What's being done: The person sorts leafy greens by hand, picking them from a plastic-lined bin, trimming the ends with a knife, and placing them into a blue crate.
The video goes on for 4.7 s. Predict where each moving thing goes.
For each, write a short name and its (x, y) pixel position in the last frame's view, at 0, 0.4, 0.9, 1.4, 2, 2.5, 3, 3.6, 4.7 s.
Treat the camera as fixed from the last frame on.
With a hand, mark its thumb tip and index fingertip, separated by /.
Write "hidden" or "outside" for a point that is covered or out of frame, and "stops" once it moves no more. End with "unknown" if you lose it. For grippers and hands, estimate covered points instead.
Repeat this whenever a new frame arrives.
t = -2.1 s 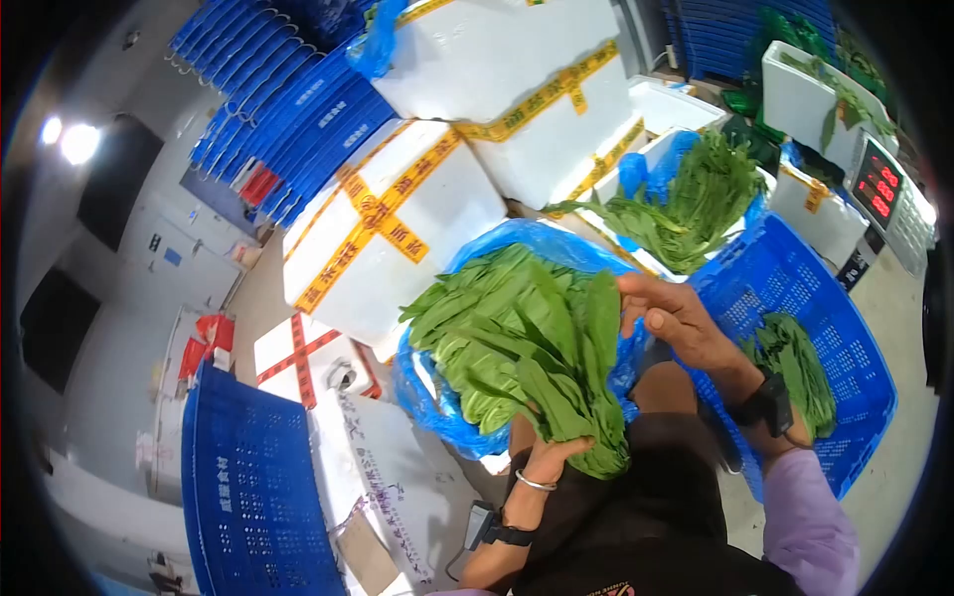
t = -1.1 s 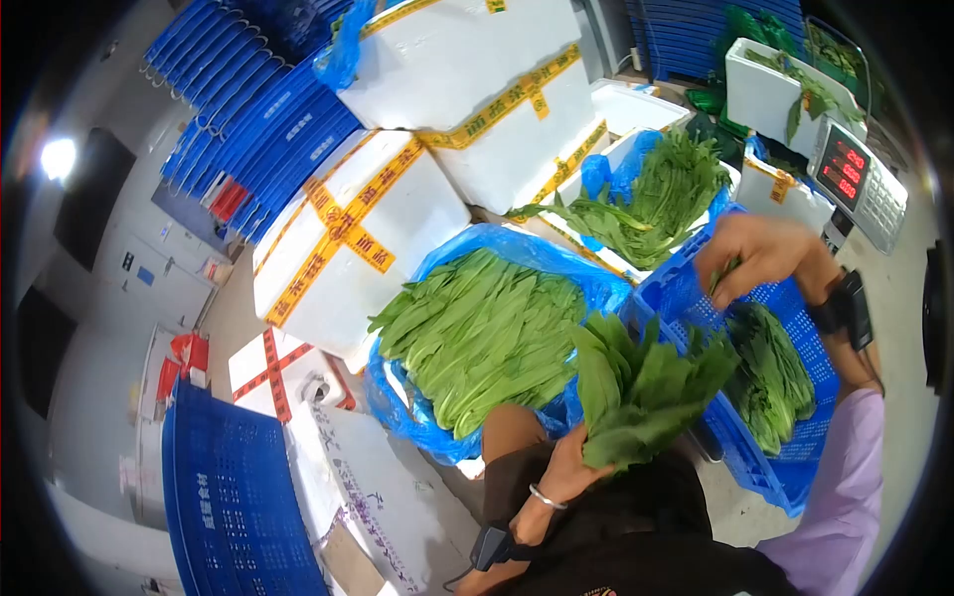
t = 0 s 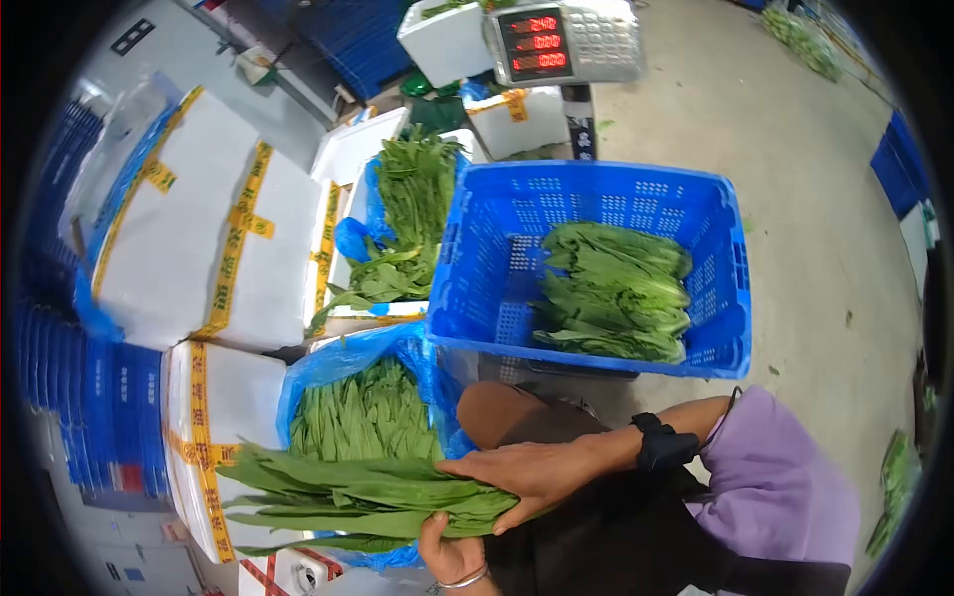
long-leaf lettuce head: (385, 499) (482, 397) (635, 224) (584, 241) (564, 245) (571, 258) stops
long-leaf lettuce head: hidden hidden hidden hidden hidden (356, 466) (324, 481) (428, 442) (423, 523)
left hand: (437, 517)/(420, 480) (457, 506)/(427, 463) (413, 566)/(391, 541) (366, 511)/(356, 497) (357, 513)/(349, 519) (348, 524)/(359, 523) (337, 527)/(321, 524) (404, 524)/(388, 496) (418, 552)/(469, 541)
right hand: (501, 526)/(441, 461) (564, 453)/(521, 405) (613, 246)/(594, 237) (533, 247)/(539, 240) (540, 253)/(530, 255) (559, 279)/(544, 277) (419, 428)/(412, 420) (455, 463)/(440, 465) (425, 470)/(395, 447)

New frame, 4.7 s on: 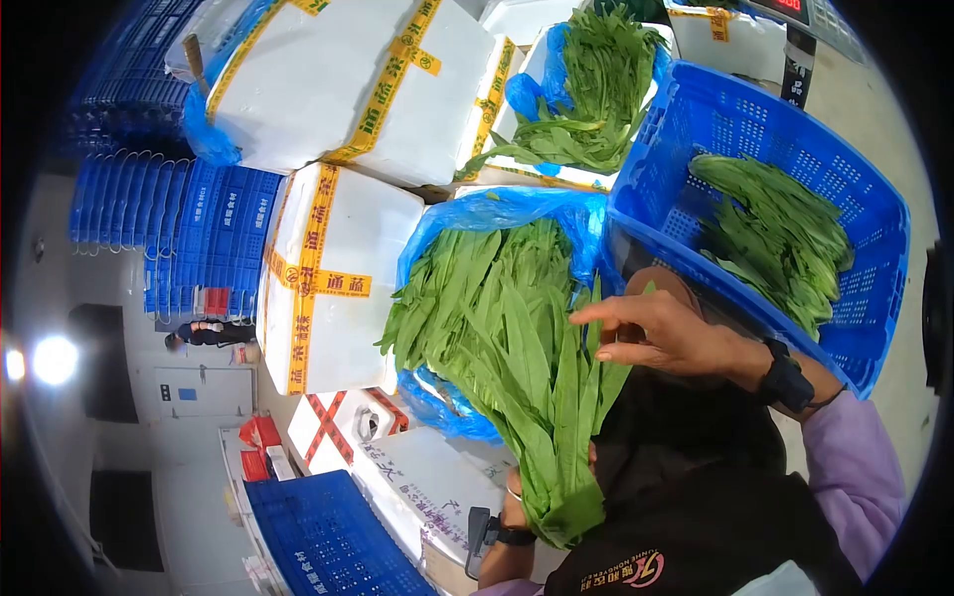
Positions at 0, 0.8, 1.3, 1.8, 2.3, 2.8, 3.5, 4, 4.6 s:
long-leaf lettuce head: (549, 410) (585, 434) (593, 429) (498, 431) (479, 403) (532, 435) (607, 355) (624, 351) (509, 352)
left hand: (531, 441)/(586, 445) (536, 496)/(585, 471) (540, 481)/(584, 463) (490, 512)/(498, 457) (486, 453)/(468, 430) (462, 475)/(452, 447) (451, 468)/(426, 454) (537, 462)/(495, 438) (471, 446)/(438, 357)
right hand: (606, 353)/(583, 315) (650, 288)/(641, 299) (601, 274)/(600, 285) (493, 158)/(462, 116) (533, 476)/(501, 406) (556, 484)/(537, 445) (686, 364)/(655, 394) (678, 355)/(652, 411) (646, 413)/(615, 369)

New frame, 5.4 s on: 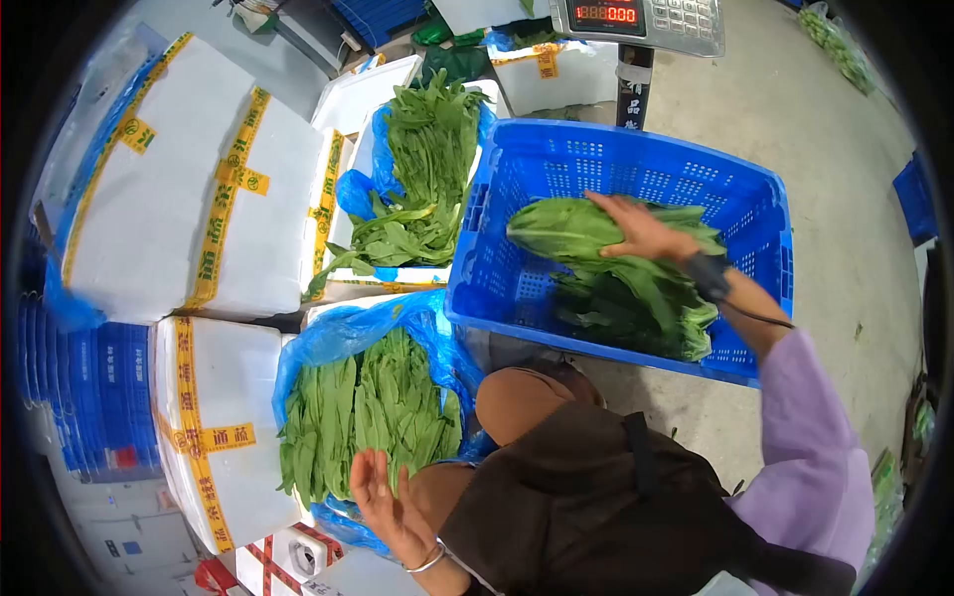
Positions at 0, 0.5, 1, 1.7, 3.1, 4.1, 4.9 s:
long-leaf lettuce head: (604, 234) (622, 250) (599, 248) (613, 259) stops
lettuce head with browned stem: hidden hidden hidden (400, 465) (399, 538) (425, 538) (403, 514)
left hand: (384, 488)/(358, 456) (380, 525)/(379, 507) (366, 521)/(358, 514) (409, 518)/(391, 513) (398, 570)/(410, 519) (424, 564)/(440, 529) (383, 542)/(391, 498)
right hand: (618, 254)/(590, 202) (601, 272)/(580, 255) (585, 255)/(572, 223) (514, 380)/(497, 363) (483, 573)/(433, 529) (450, 511)/(441, 507) (435, 516)/(413, 474)

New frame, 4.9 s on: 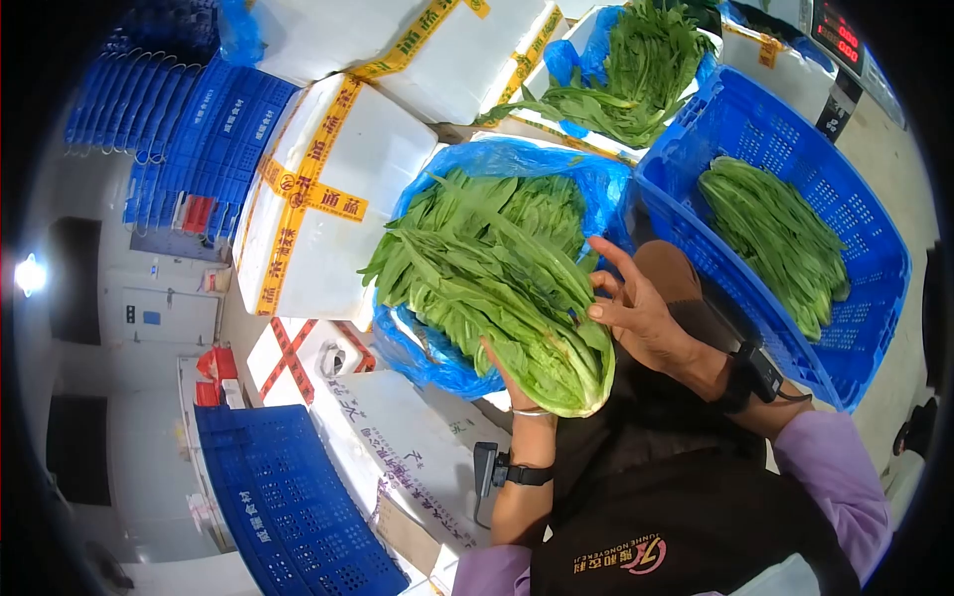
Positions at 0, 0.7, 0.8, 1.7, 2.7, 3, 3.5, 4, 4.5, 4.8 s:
lettuce head with browned stem: (522, 316) (527, 322) (527, 322) (493, 305) (483, 313) (480, 313) (466, 304) (482, 317) (494, 318) (511, 317)
bunch of loose lettuce leaves: hidden hidden hidden (634, 266) (644, 267) (601, 266) (475, 270) (671, 173) (520, 261) (532, 257)
left hand: (483, 336)/(517, 295) (526, 350)/(547, 316) (521, 345)/(547, 309) (465, 331)/(491, 288) (469, 343)/(504, 300) (471, 334)/(494, 296) (515, 317)/(488, 309) (473, 334)/(494, 301) (463, 364)/(492, 302) (488, 344)/(516, 300)
right hand: (596, 304)/(583, 260) (594, 319)/(591, 304) (588, 333)/(587, 322) (606, 319)/(607, 301) (650, 276)/(629, 280) (593, 313)/(585, 301) (543, 324)/(549, 281) (652, 239)/(649, 228) (576, 326)/(563, 285) (583, 325)/(569, 296)

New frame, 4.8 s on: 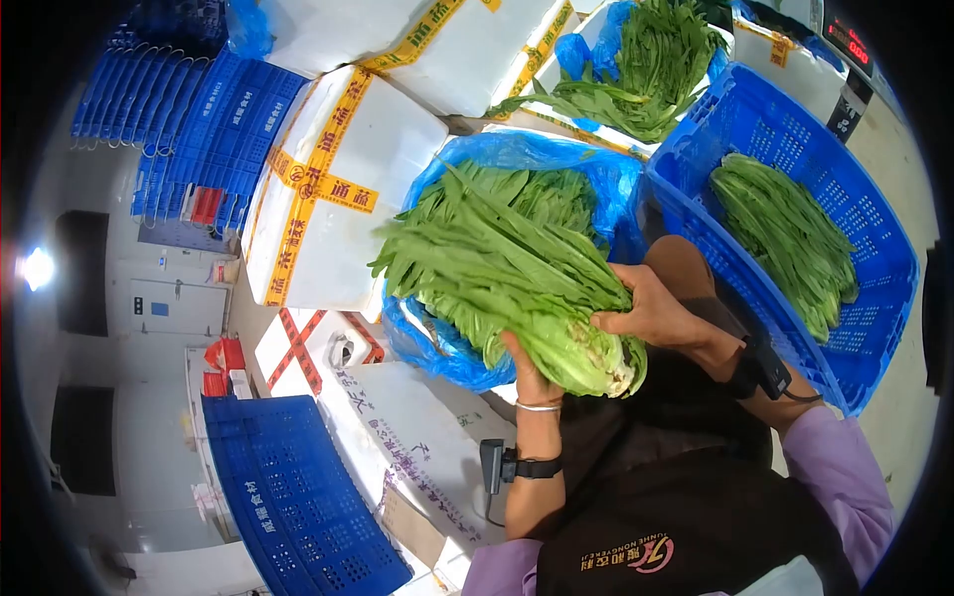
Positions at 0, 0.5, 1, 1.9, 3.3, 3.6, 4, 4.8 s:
lettuce head with browned stem: (522, 310) (527, 298) (524, 300) (526, 295) (529, 297) (532, 295) (540, 292) (549, 290)
bunch of loose lettuce leaves: (544, 250) (551, 244) (575, 242) (556, 245) (530, 253) (534, 250) (538, 241) (538, 256)
left hand: (498, 336)/(526, 293) (545, 316)/(539, 286) (541, 329)/(537, 289) (552, 318)/(542, 282) (556, 333)/(546, 293) (557, 329)/(545, 287) (558, 326)/(551, 287) (554, 292)/(566, 272)
right hand: (594, 320)/(580, 290) (605, 309)/(595, 276) (607, 300)/(593, 268) (608, 299)/(608, 264) (577, 299)/(578, 271) (583, 292)/(579, 270) (589, 282)/(579, 256) (599, 311)/(590, 261)

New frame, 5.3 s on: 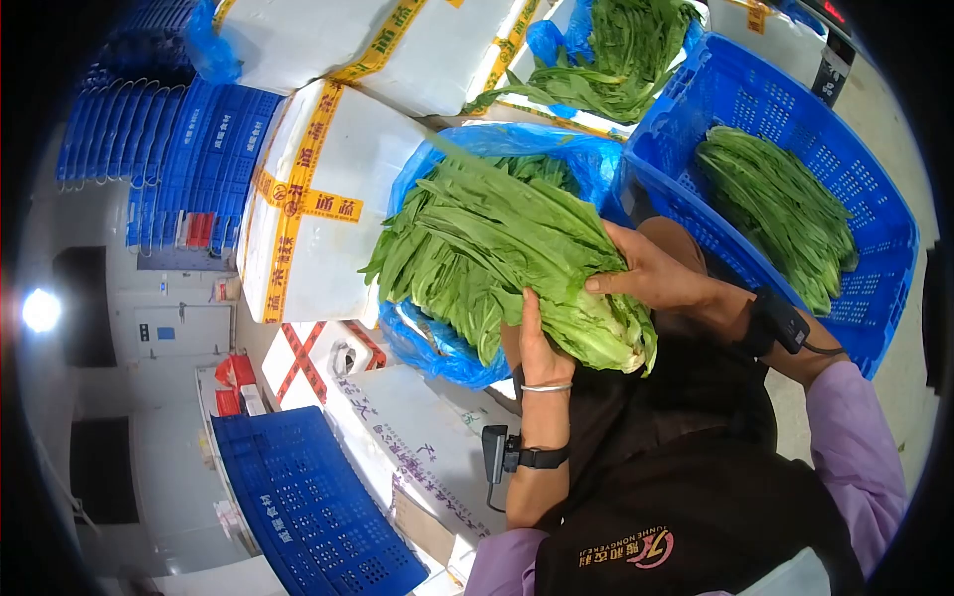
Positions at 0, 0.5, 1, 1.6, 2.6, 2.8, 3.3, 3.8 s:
lettuce head with browned stem: (537, 286) (500, 287) (510, 299) (485, 287) (478, 327) (467, 372) (483, 383) (433, 378)
bunch of loose lettuce leaves: (544, 223) (660, 167) (539, 227) (573, 56) (566, 98) stops
left hand: (522, 290)/(542, 267) (483, 307)/(501, 280) (489, 315)/(503, 286) (469, 324)/(484, 296) (468, 358)/(481, 325) (455, 401)/(467, 361) (466, 424)/(489, 381) (435, 388)/(445, 349)
right hand: (587, 290)/(561, 231) (667, 197)/(647, 170) (573, 272)/(563, 209) (581, 45)/(592, 24) (622, 467)/(610, 448) (634, 444)/(616, 414) (638, 439)/(614, 417) (633, 380)/(608, 350)

